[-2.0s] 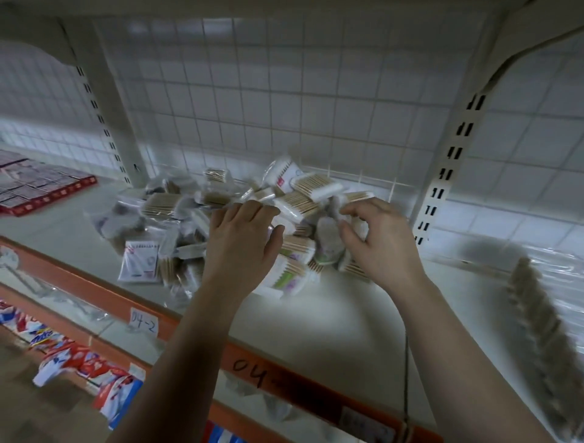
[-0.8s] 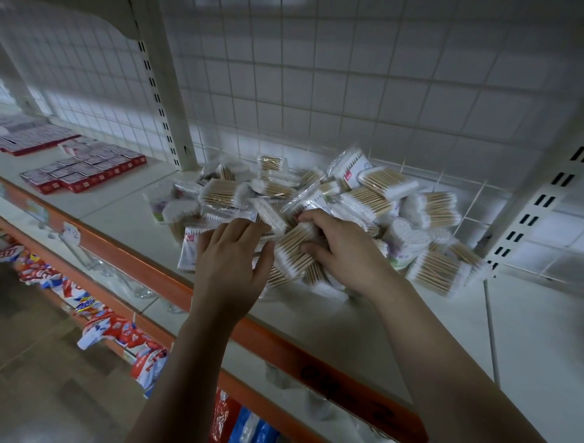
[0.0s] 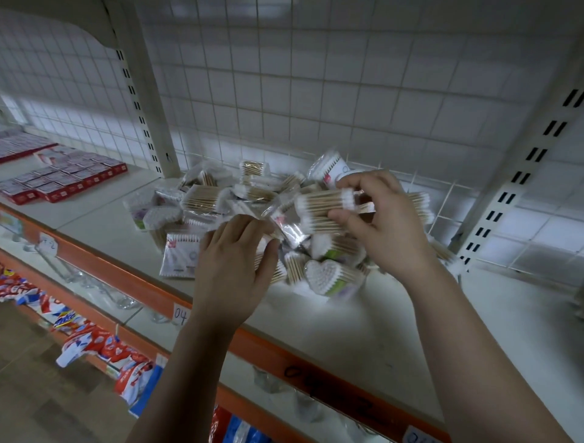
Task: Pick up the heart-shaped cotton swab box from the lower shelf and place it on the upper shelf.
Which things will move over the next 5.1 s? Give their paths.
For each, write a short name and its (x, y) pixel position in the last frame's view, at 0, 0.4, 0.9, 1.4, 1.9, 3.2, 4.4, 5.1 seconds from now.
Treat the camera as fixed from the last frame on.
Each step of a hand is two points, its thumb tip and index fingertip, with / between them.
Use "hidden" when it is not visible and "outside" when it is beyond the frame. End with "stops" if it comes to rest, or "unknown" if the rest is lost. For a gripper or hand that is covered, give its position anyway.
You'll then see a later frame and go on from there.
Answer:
heart-shaped cotton swab box: (324, 210) (385, 234) (425, 261) (539, 312) outside outside outside outside
heart-shaped cotton swab box: (333, 278) (333, 278) (362, 281) (468, 311) outside outside outside outside
left hand: (272, 240)/(270, 233) (339, 285)/(326, 264) (375, 289)/(355, 267) (494, 324)/(455, 289) outside outside outside outside
right hand: (331, 210)/(337, 185) (391, 232)/(400, 207) (451, 256)/(461, 235) outside outside outside outside outside

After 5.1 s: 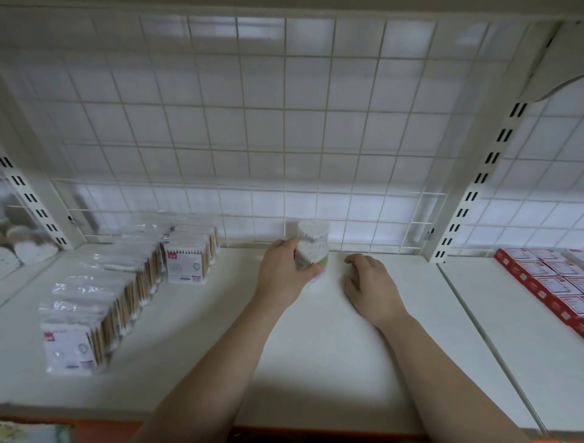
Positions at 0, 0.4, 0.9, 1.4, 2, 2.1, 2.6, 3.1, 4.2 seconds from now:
left hand: (324, 267)/(310, 251) (327, 262)/(310, 246) (328, 262)/(302, 239) (259, 255)/(247, 235) outside outside outside outside outside
right hand: (350, 277)/(349, 261) (351, 278)/(347, 270) (354, 275)/(351, 254) (291, 240)/(288, 221) (43, 241)/(37, 226) outside outside outside outside

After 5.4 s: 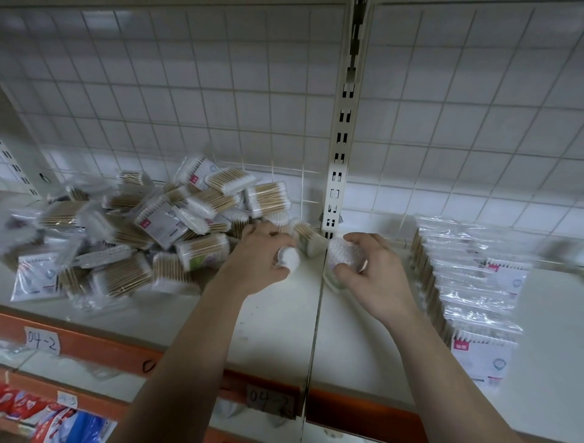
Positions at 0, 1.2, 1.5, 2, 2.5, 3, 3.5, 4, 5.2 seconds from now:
heart-shaped cotton swab box: (341, 260) (359, 260) (410, 235) outside outside outside outside stops
heart-shaped cotton swab box: (287, 258) (293, 242) (342, 218) (537, 230) outside outside outside outside outside
left hand: (288, 270)/(295, 243) (306, 247)/(302, 219) (361, 226)/(354, 190) outside/(566, 200) outside outside outside outside outside
right hand: (337, 267)/(342, 237) (358, 260)/(356, 242) (412, 247)/(419, 229) outside outside outside outside outside outside

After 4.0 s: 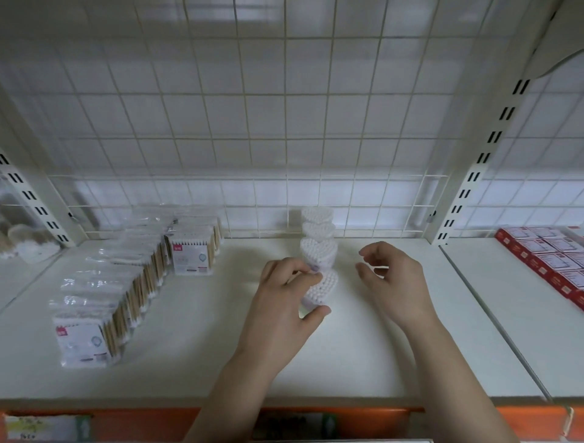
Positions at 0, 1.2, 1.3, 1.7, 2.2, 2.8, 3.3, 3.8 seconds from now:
heart-shaped cotton swab box: (35, 245) (35, 245) (35, 245) (35, 245) (35, 245) (29, 244) (39, 244) (14, 249)
left hand: (327, 308)/(320, 276) (276, 262)/(277, 256) (242, 256)/(247, 252) (23, 256)/(41, 250) outside outside outside outside
right hand: (362, 267)/(360, 257) (341, 245)/(333, 235) (312, 237)/(303, 227) (117, 230)/(103, 219) outside outside/(15, 236) (7, 259)/(24, 237) outside

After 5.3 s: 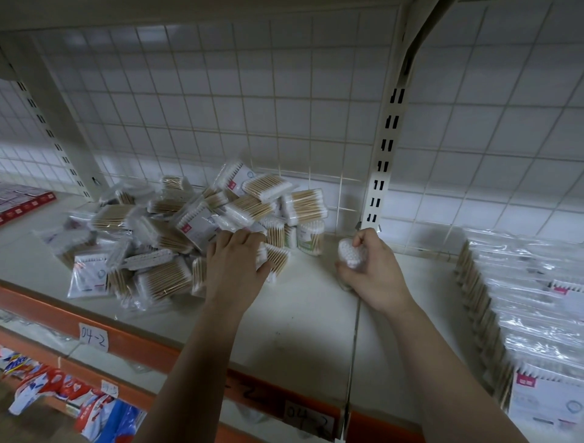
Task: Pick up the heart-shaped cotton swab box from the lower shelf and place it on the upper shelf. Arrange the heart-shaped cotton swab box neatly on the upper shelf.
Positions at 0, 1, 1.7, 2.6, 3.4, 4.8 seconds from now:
heart-shaped cotton swab box: (351, 258) (420, 249) outside outside outside outside
heart-shaped cotton swab box: (258, 254) (350, 256) outside outside outside outside
left hand: (268, 263)/(261, 236) (352, 250)/(350, 229) outside outside outside outside
right hand: (339, 266)/(354, 249) (406, 246)/(422, 218) outside outside outside outside

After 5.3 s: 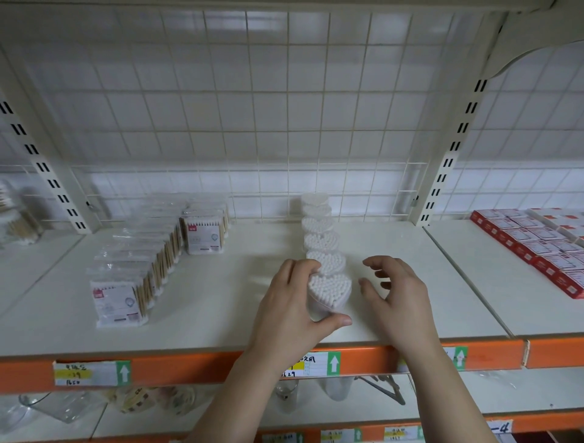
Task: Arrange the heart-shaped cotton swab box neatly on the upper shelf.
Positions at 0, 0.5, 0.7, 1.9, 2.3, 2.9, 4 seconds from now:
heart-shaped cotton swab box: (328, 293) (309, 307) hidden hidden hidden hidden hidden
heart-shaped cotton swab box: outside outside outside outside outside outside (27, 249)
left hand: (353, 319)/(323, 267) (241, 259)/(236, 250) (158, 253)/(155, 247) outside outside outside outside/(9, 204)
right hand: (365, 279)/(362, 262) (297, 238)/(290, 222) (208, 227)/(201, 212) outside outside outside (3, 244)/(8, 231)

